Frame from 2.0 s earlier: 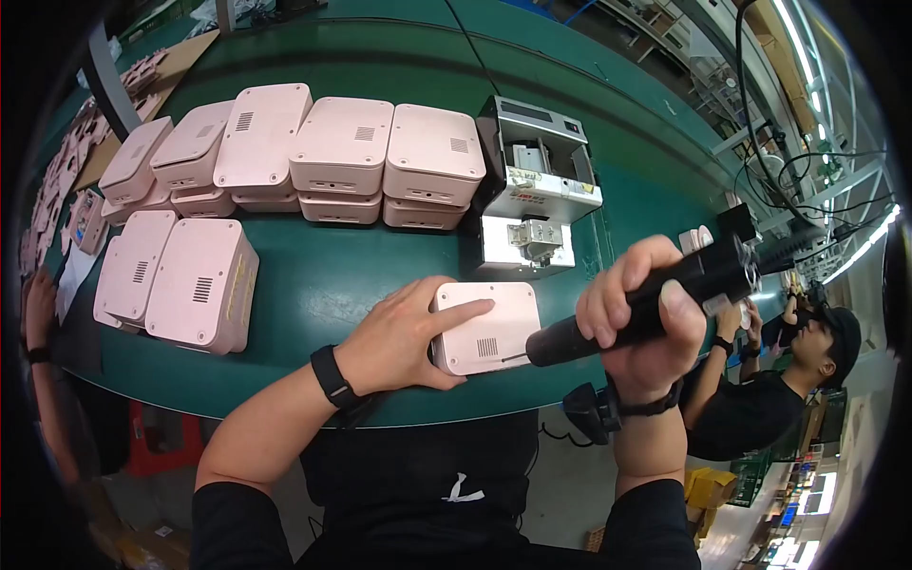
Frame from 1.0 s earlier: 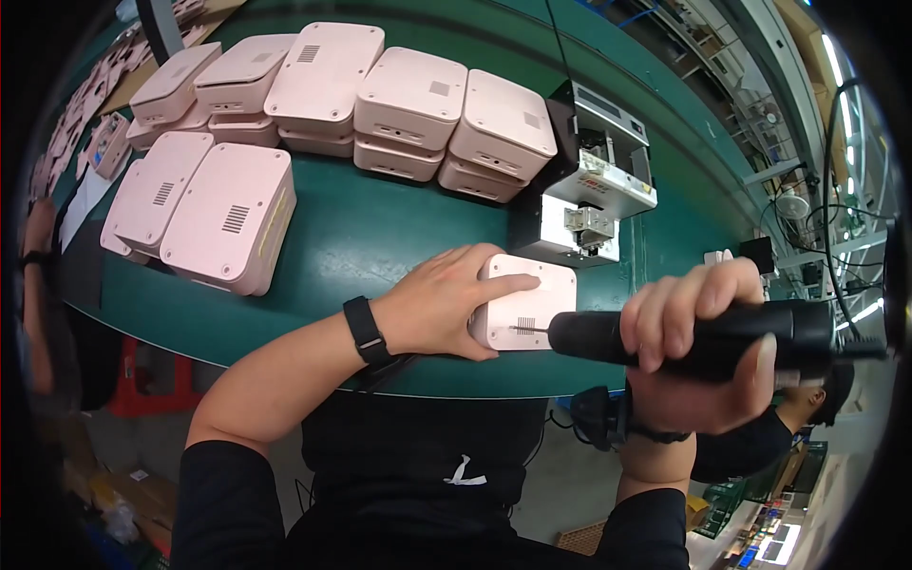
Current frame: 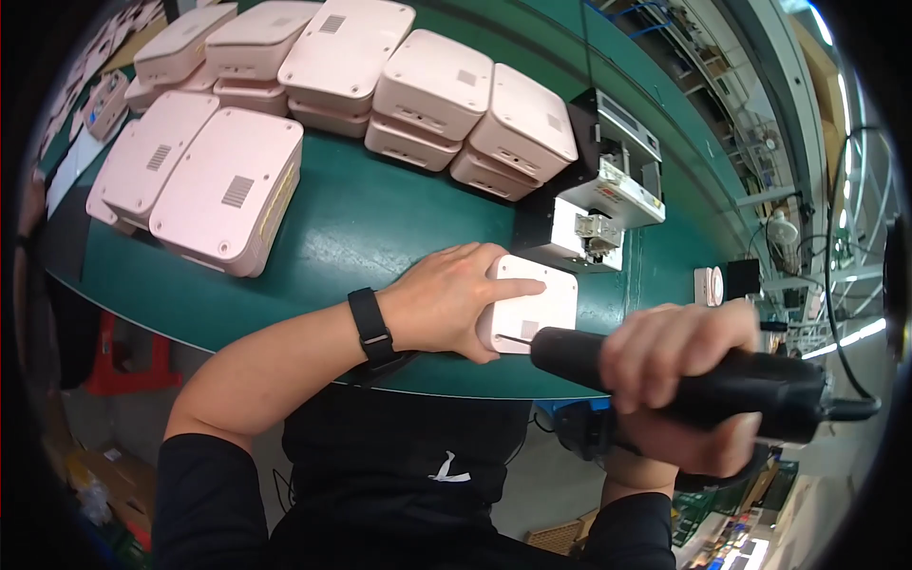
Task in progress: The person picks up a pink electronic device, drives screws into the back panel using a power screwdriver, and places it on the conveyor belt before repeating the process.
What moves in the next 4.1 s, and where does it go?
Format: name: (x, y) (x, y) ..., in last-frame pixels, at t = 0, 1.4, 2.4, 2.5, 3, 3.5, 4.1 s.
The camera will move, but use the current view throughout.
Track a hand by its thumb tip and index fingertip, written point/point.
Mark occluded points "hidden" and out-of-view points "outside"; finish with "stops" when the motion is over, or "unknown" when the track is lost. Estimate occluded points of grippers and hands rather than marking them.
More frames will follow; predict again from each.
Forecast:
black power screwdriver: (684, 380) (652, 472) (672, 406) (675, 399) (748, 234) (733, 286) (713, 296)
pink electronic device: (532, 305) (693, 290) stops
pink electronic device: (228, 187) (228, 187) (527, 312) stops
left hand: (486, 341)/(542, 288) (581, 363)/(578, 302) (490, 368)/(557, 331) (486, 363)/(560, 319) (480, 350)/(538, 294) stops
right hand: (751, 465)/(710, 343) (648, 479)/(644, 447) (673, 421)/(667, 377) (677, 416)/(663, 370) (768, 201)/(746, 195) (760, 263)/(734, 252) (738, 282)/(710, 263)

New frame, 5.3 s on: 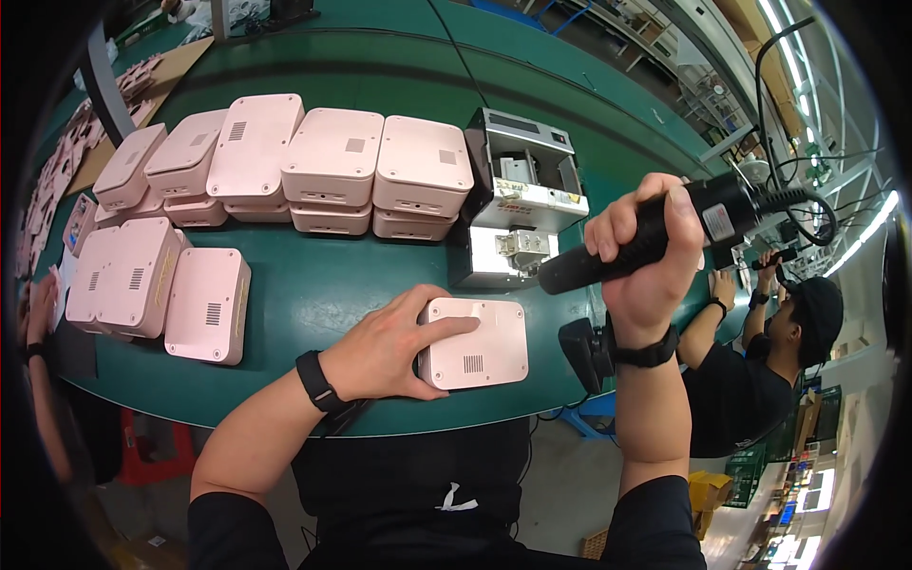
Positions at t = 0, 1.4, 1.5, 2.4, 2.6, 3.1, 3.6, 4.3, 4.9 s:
black power screwdriver: (648, 232) (607, 237) (607, 237) (635, 238) (601, 251) (568, 254) (579, 251) (634, 306) (631, 314)
right hand: (682, 189)/(644, 189) (612, 219)/(578, 213) (612, 218)/(575, 211) (670, 190)/(623, 192) (630, 212)/(566, 199) (641, 227)/(561, 212) (668, 218)/(584, 206) (769, 293)/(678, 246) (771, 314)/(667, 255)

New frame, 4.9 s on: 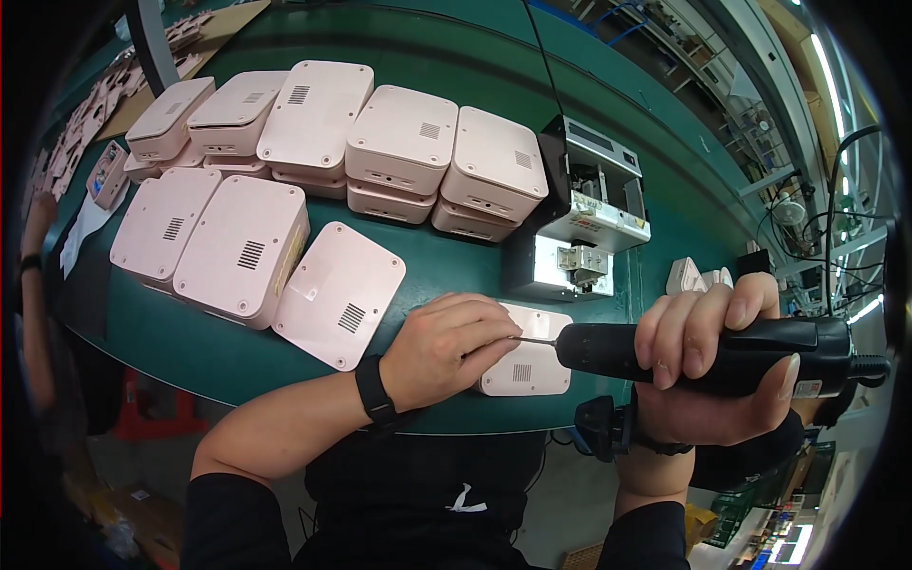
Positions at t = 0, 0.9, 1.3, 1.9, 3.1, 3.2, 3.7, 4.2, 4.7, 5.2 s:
black power screwdriver: (705, 353) (657, 300) (661, 283) (745, 292) (709, 374) (707, 374) (699, 353) (690, 373) (690, 367) (719, 313)
left hand: (508, 344)/(514, 332) (504, 399)/(523, 272) (497, 393)/(528, 275) (499, 394)/(514, 274) (488, 388)/(529, 331) (489, 386)/(530, 331) (485, 381)/(523, 323) unknown
right hand: (818, 372)/(742, 304) (719, 296)/(648, 258) (659, 276)/(621, 240) (765, 265)/(729, 244) (751, 369)/(715, 347) (746, 366)/(710, 347) (714, 343)/(691, 323) (719, 368)/(698, 343) (721, 363)/(697, 340) (762, 291)/(731, 277)

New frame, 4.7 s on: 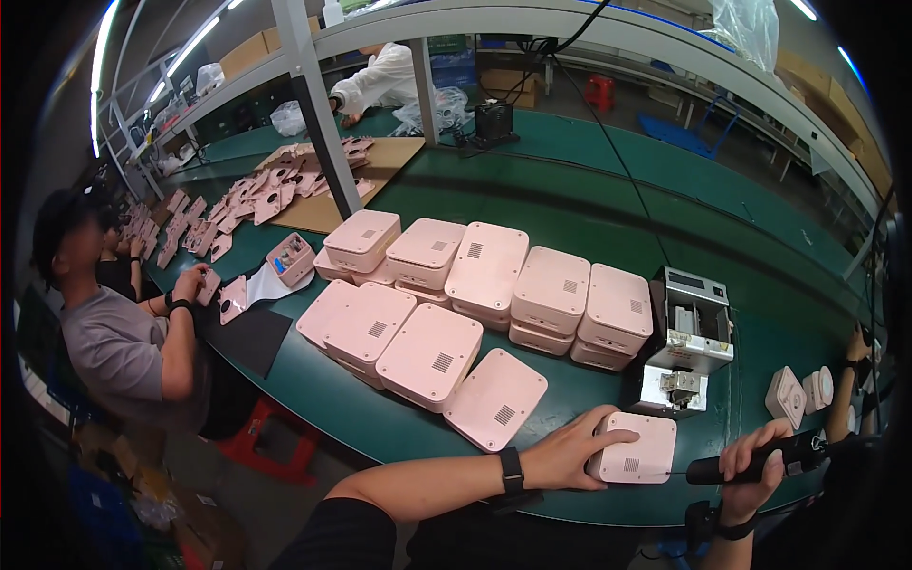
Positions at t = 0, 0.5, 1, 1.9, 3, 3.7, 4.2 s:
black power screwdriver: (755, 462) (777, 410) (768, 364) (742, 465) (738, 471) (701, 462) (807, 478)
right hand: (779, 453)/(766, 439) (812, 382)/(787, 378) (778, 322)/(761, 326) (742, 466)/(730, 444) (757, 483)/(732, 448) (703, 477)/(691, 440) unknown

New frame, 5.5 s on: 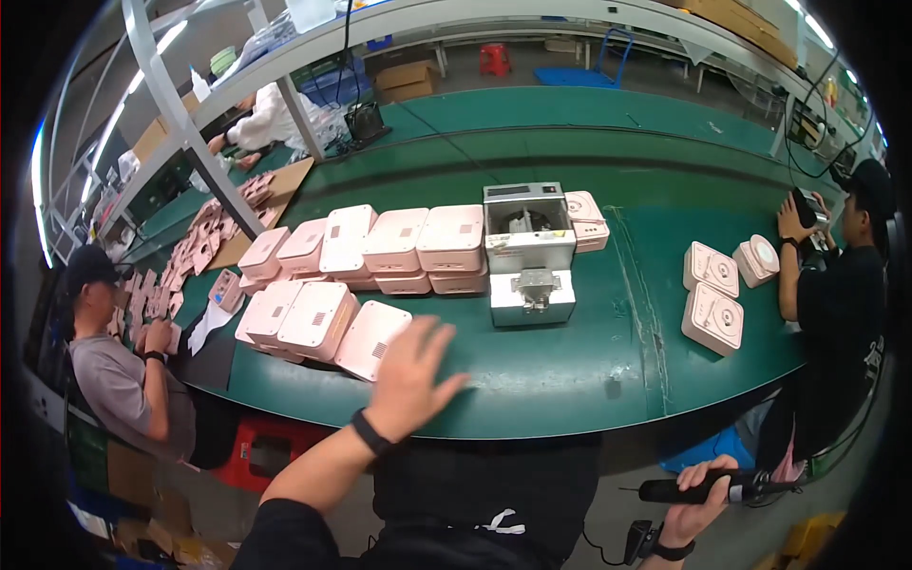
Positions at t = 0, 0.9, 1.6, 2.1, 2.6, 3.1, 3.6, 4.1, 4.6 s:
black power screwdriver: (701, 489) (574, 217) (580, 264) (591, 274) (594, 272) (596, 229) (605, 269) (589, 208) (599, 263)
pink electronic device: (373, 339) (496, 363) (497, 359) (498, 363) (500, 364) (495, 356) (501, 373) (497, 350) (496, 361)
left hand: (461, 377)/(448, 325) (477, 407)/(497, 349) (481, 401)/(499, 347) (487, 405)/(504, 349) (488, 406)/(507, 350) (484, 406)/(504, 348) (492, 415)/(510, 356) (480, 399)/(499, 341) (487, 400)/(503, 343)
right hand: (725, 479)/(718, 465) (566, 178)/(563, 192) (559, 242)/(564, 248) (584, 247)/(583, 251) (593, 246)/(590, 252) (606, 201)/(593, 207) (630, 239)/(618, 238) (597, 171)/(581, 182) (625, 218)/(605, 228)

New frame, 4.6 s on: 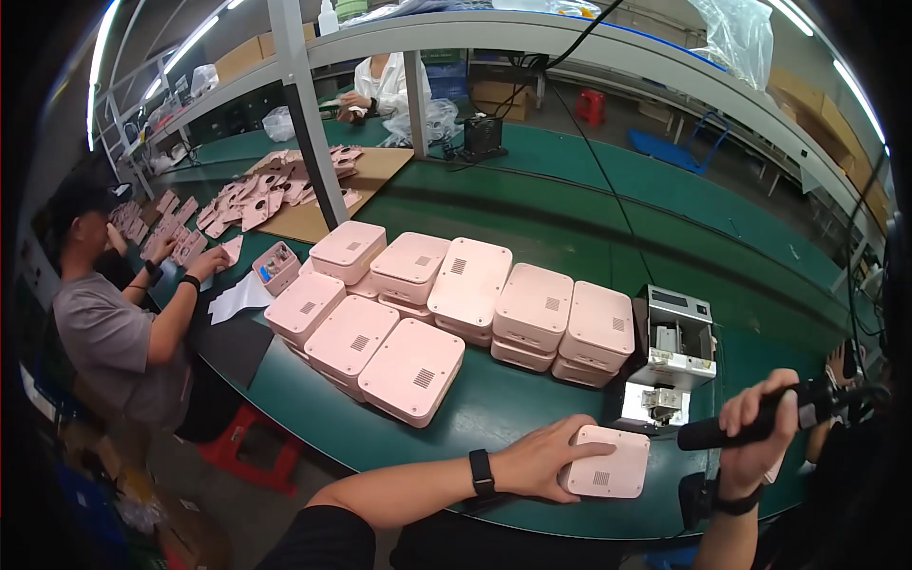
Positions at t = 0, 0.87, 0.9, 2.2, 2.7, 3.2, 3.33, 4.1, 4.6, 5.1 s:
black power screwdriver: (758, 415) (748, 457) (749, 458) (713, 388) (742, 391) (747, 384) (729, 409) (664, 423) (761, 385) (751, 461)
left hand: (576, 492)/(615, 444) (574, 496)/(614, 443) (575, 497)/(615, 444) (568, 493)/(603, 443) (566, 499)/(607, 454) (568, 503)/(613, 459) (566, 505)/(613, 461) (568, 505)/(609, 466) (564, 496)/(611, 455) (566, 491)/(611, 447)
right hand: (794, 386)/(772, 384) (802, 443)/(779, 426) (803, 445)/(780, 428) (731, 369)/(707, 369) (770, 363)/(741, 362) (778, 350)/(749, 353) (776, 377)/(736, 378) (678, 430)/(670, 397) (793, 355)/(765, 350) (799, 438)/(765, 429)

